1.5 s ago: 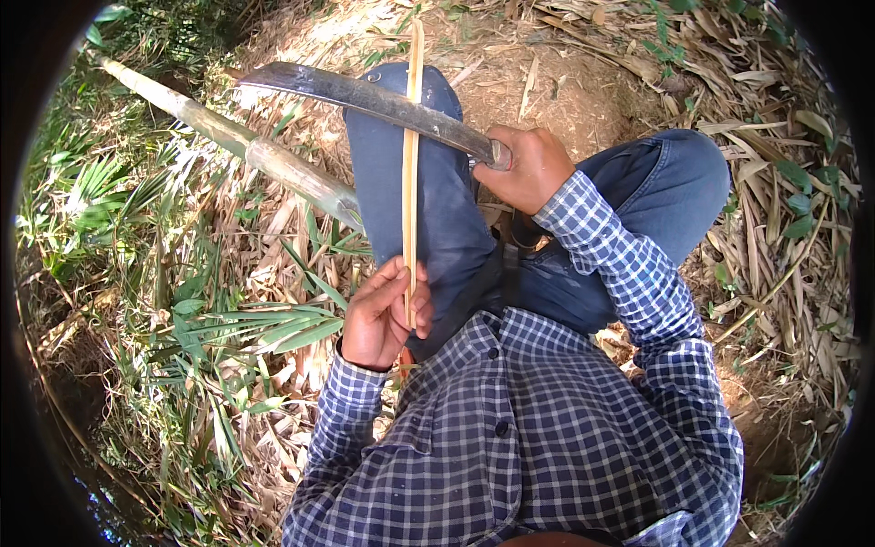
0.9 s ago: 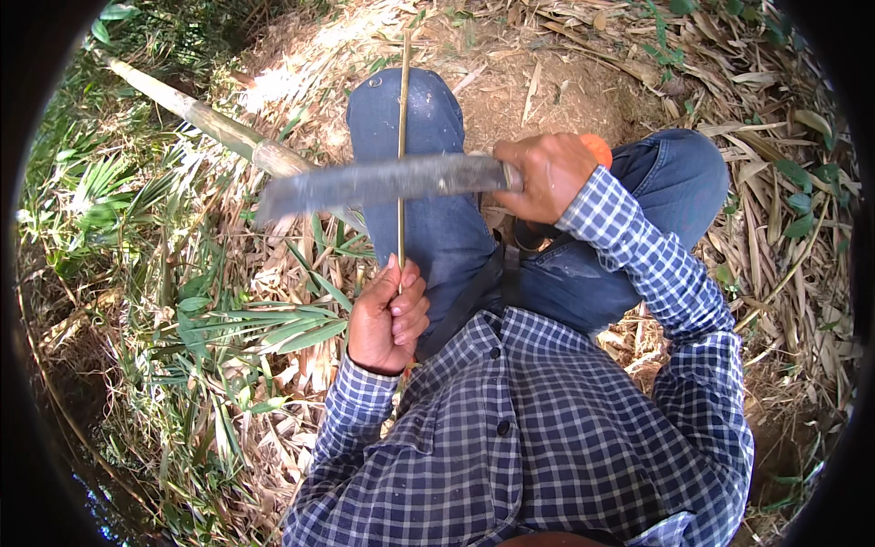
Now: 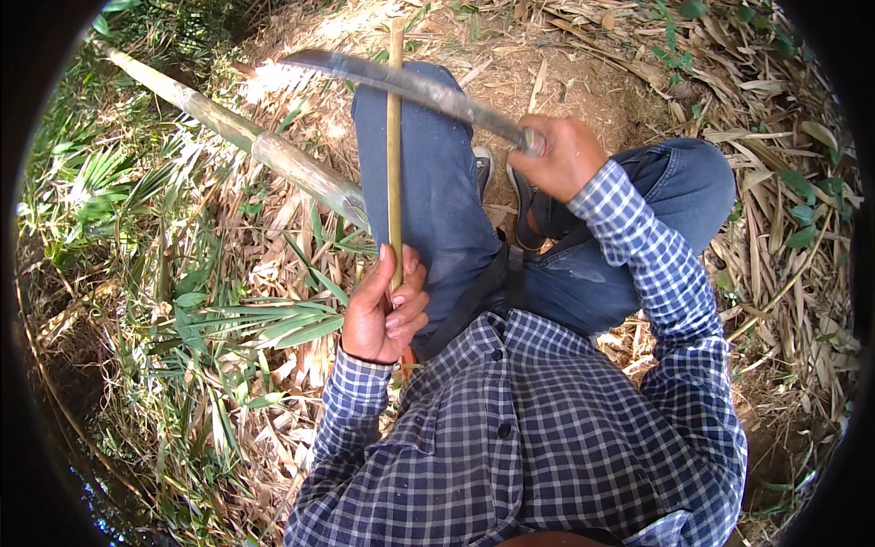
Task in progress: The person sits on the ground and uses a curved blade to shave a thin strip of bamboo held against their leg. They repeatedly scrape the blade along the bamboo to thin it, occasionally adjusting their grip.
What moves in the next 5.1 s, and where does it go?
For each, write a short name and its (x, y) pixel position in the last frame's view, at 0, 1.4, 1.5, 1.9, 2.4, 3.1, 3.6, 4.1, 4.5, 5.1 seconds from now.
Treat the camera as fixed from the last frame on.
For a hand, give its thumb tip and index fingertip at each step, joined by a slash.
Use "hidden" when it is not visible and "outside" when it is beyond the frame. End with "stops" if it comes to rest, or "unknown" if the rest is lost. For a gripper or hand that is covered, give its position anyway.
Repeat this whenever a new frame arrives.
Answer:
curved machete with orange handle: (442, 98) (416, 159) (422, 100) (427, 44) (466, 33) (424, 92) (425, 96) (429, 100) stops
thin bamboo strip: (394, 157) (407, 178) (409, 170) (407, 161) (406, 161) (403, 151) (404, 156) (405, 160) stops
left hand: (377, 248)/(408, 263) (392, 271)/(404, 293) (392, 269)/(405, 293) (389, 267)/(401, 289) (393, 266)/(402, 288) (399, 243)/(409, 268) (412, 247)/(414, 265) (420, 249)/(421, 266) (423, 249)/(426, 267) (431, 257)/(436, 265)
right hand: (515, 153)/(519, 136) (503, 169)/(504, 149) (501, 142)/(503, 123) (491, 94)/(501, 82) (505, 91)/(517, 80) (488, 159)/(497, 147) (484, 156)/(491, 140) (481, 156)/(490, 142) (483, 156)/(491, 147) (481, 156)/(487, 135)

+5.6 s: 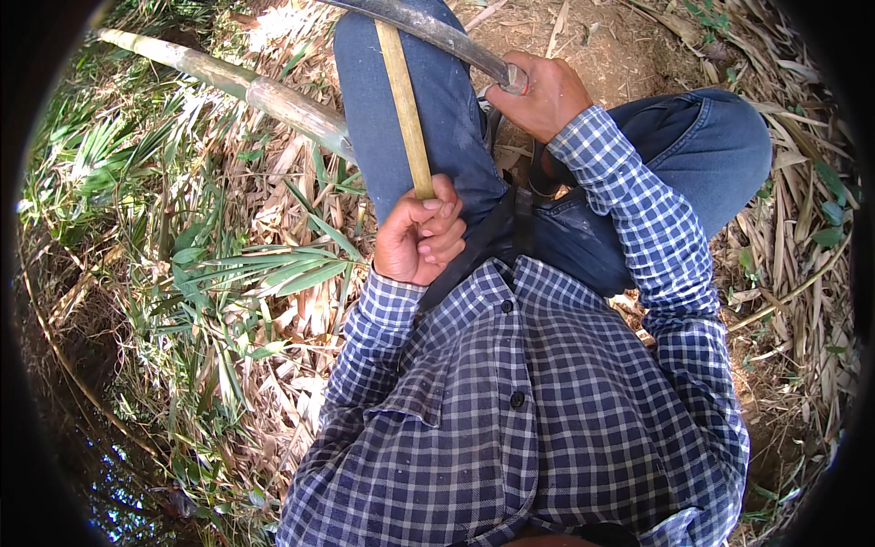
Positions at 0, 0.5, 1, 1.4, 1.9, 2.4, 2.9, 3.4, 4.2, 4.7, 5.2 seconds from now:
curved machete with orange handle: (433, 31) (432, 30) (430, 31) (396, 36) (410, 55) (410, 90) outside (392, 88) (402, 67) (415, 67) (417, 52)
thin bamboo strip: (405, 96) (405, 96) (404, 96) (388, 76) (392, 78) (378, 110) (383, 107) (378, 57) (382, 105) (393, 106) (374, 86)
left hand: (431, 200)/(438, 207) (436, 199)/(443, 206) (429, 190)/(447, 202) (389, 165)/(432, 171) (386, 175)/(412, 191) (367, 209)/(389, 229) (368, 224)/(387, 243) (385, 170)/(413, 179) (376, 222)/(391, 246) (379, 216)/(397, 239) (388, 202)/(403, 189)
right hand: (492, 89)/(500, 71) (491, 87)/(500, 71) (490, 87)/(497, 68) (486, 96)/(492, 67) (503, 104)/(512, 86) (498, 109)/(500, 80) (514, 48)/(529, 46) (489, 119)/(498, 95) (495, 84)/(500, 64) (498, 84)/(505, 66) (498, 101)/(505, 78)

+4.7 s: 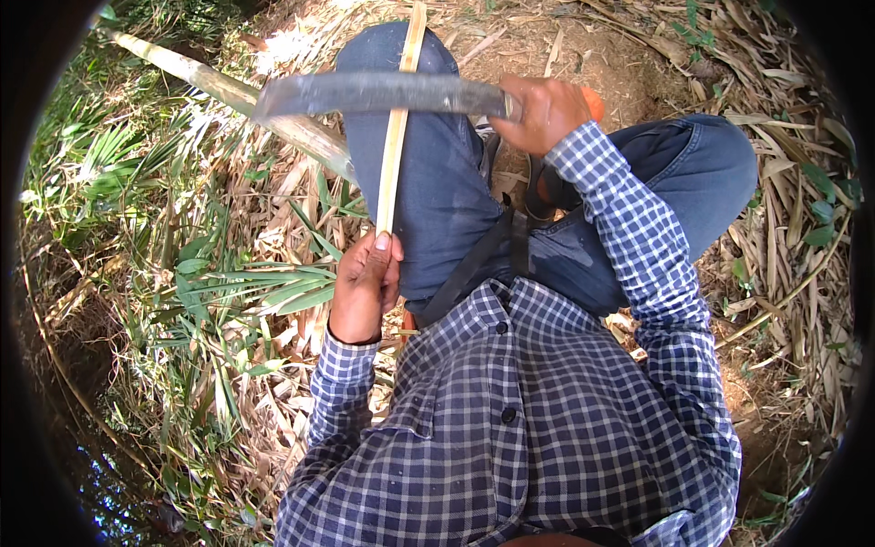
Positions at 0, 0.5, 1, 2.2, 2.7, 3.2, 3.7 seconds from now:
curved machete with orange handle: (417, 93) (419, 79) (411, 80) (520, 28) (406, 81) (452, 27) (429, 61)
thin bamboo strip: (396, 129) (379, 109) (380, 119) (383, 139) (409, 154) (334, 69) (374, 24)
left hand: (381, 233)/(398, 256) (390, 220)/(404, 209) (383, 228)/(398, 214) (374, 256)/(387, 242) (338, 225)/(341, 216) (154, 251)/(134, 235) (444, 96)/(443, 95)
right hand: (494, 110)/(501, 93) (494, 125)/(500, 104) (490, 120)/(498, 102) (522, 65)/(535, 56) (481, 111)/(476, 70) (480, 91)/(496, 82) (454, 129)/(466, 141)

